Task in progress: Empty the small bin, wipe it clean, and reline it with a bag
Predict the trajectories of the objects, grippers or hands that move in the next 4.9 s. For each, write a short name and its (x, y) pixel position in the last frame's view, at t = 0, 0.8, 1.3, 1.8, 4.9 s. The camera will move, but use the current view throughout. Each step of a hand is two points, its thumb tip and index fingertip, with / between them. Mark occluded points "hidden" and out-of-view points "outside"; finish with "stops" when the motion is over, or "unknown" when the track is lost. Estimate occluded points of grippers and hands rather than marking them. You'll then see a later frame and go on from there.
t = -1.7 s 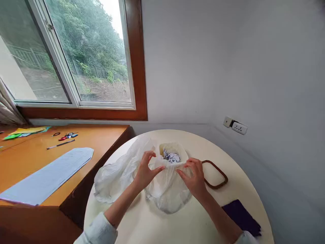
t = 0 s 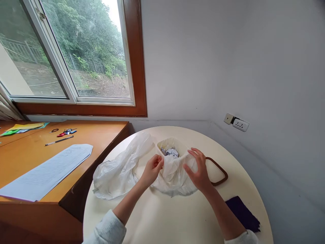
white plastic bin liner: (173, 175) (171, 173) (177, 174) (176, 177) (174, 181)
left hand: (164, 160)/(162, 165) (154, 150)/(153, 153) (171, 163)/(172, 162) (173, 167)/(171, 165) (159, 152)/(160, 144)
right hand: (186, 164)/(188, 152) (189, 154)/(185, 152) (173, 161)/(176, 164) (169, 153)/(170, 155) unknown

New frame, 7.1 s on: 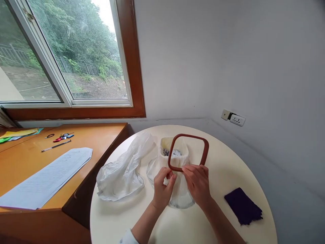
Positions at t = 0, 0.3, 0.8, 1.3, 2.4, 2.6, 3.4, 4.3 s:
brown bin rim ring: (188, 153) (184, 157) (174, 161) (171, 165) (170, 146) stops
left hand: (174, 174)/(175, 171) (172, 170)/(175, 167) (158, 162)/(162, 170) (155, 162)/(160, 167) (164, 169)/(155, 153) (165, 170)/(156, 154) (167, 171)/(157, 154) (169, 174)/(158, 154)
right hand: (186, 171)/(182, 171) (179, 175)/(176, 174) (182, 180)/(185, 168) (172, 188)/(180, 185) (166, 156)/(175, 158) (166, 156)/(174, 158) (165, 153)/(171, 154) (161, 145)/(162, 138)

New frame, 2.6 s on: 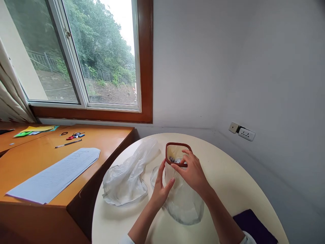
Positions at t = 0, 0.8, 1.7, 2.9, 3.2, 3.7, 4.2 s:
small cream bin: (178, 169) (178, 169) (178, 169) (180, 175) (179, 174) (172, 162) (169, 155)
white plastic bin liner: (180, 192) (180, 192) (180, 192) (182, 191) (180, 189) (174, 175) (170, 166)
brown bin rim ring: (179, 155) (179, 155) (180, 156) (181, 157) (178, 156) (172, 147) (169, 141)
left hand: (173, 178)/(165, 160) (174, 179)/(165, 160) (176, 182)/(167, 161) (176, 182)/(167, 164) (175, 180)/(166, 163) (171, 181)/(165, 163) (174, 193)/(173, 174)
right hand: (174, 164)/(182, 167) (174, 160)/(179, 162) (170, 152)/(171, 146) (169, 158)/(170, 146) (167, 156)/(169, 145) (162, 147)/(163, 139) (159, 140)/(162, 134)

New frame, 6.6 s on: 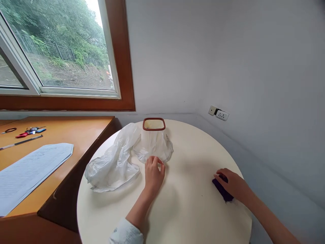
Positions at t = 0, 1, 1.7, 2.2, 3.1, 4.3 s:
purple cloth: (223, 187) (189, 179) (149, 162) (153, 161) (158, 162) (154, 161)
left hand: (161, 164)/(162, 165) (153, 156)/(153, 159) (144, 153)/(143, 156) (148, 155)/(147, 156) (154, 163)/(156, 160) (161, 170)/(161, 174)
right hand: (217, 175)/(216, 176) (188, 175)/(187, 175) (149, 158)/(148, 155) (157, 162)/(152, 153) (169, 169)/(163, 170) (180, 170)/(179, 173)

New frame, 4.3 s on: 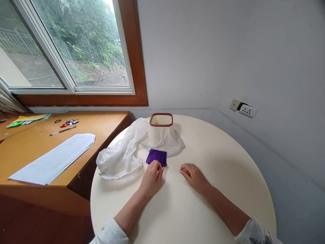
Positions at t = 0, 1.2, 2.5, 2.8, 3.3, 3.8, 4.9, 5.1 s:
purple cloth: (157, 157) (157, 157) (157, 157) (157, 157) (157, 157) (155, 155) (149, 157) (149, 158)

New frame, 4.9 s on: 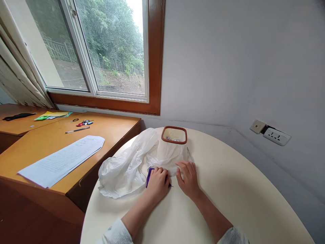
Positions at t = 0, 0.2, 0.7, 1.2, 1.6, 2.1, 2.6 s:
small cream bin: (173, 148) (173, 148) (173, 148) (172, 151) (178, 150) (189, 150) (188, 153)
white plastic bin liner: (171, 157) (171, 157) (171, 157) (168, 160) (173, 161) (182, 160) (183, 164)
brown bin rim ring: (174, 135) (174, 135) (174, 135) (174, 138) (183, 137) (195, 137) (191, 140)
right hand: (180, 169)/(175, 163) (182, 162)/(181, 151) (180, 149)/(179, 138) (174, 150)/(175, 149) (181, 146)/(183, 147) (191, 144)/(194, 146) (193, 150)/(195, 153)

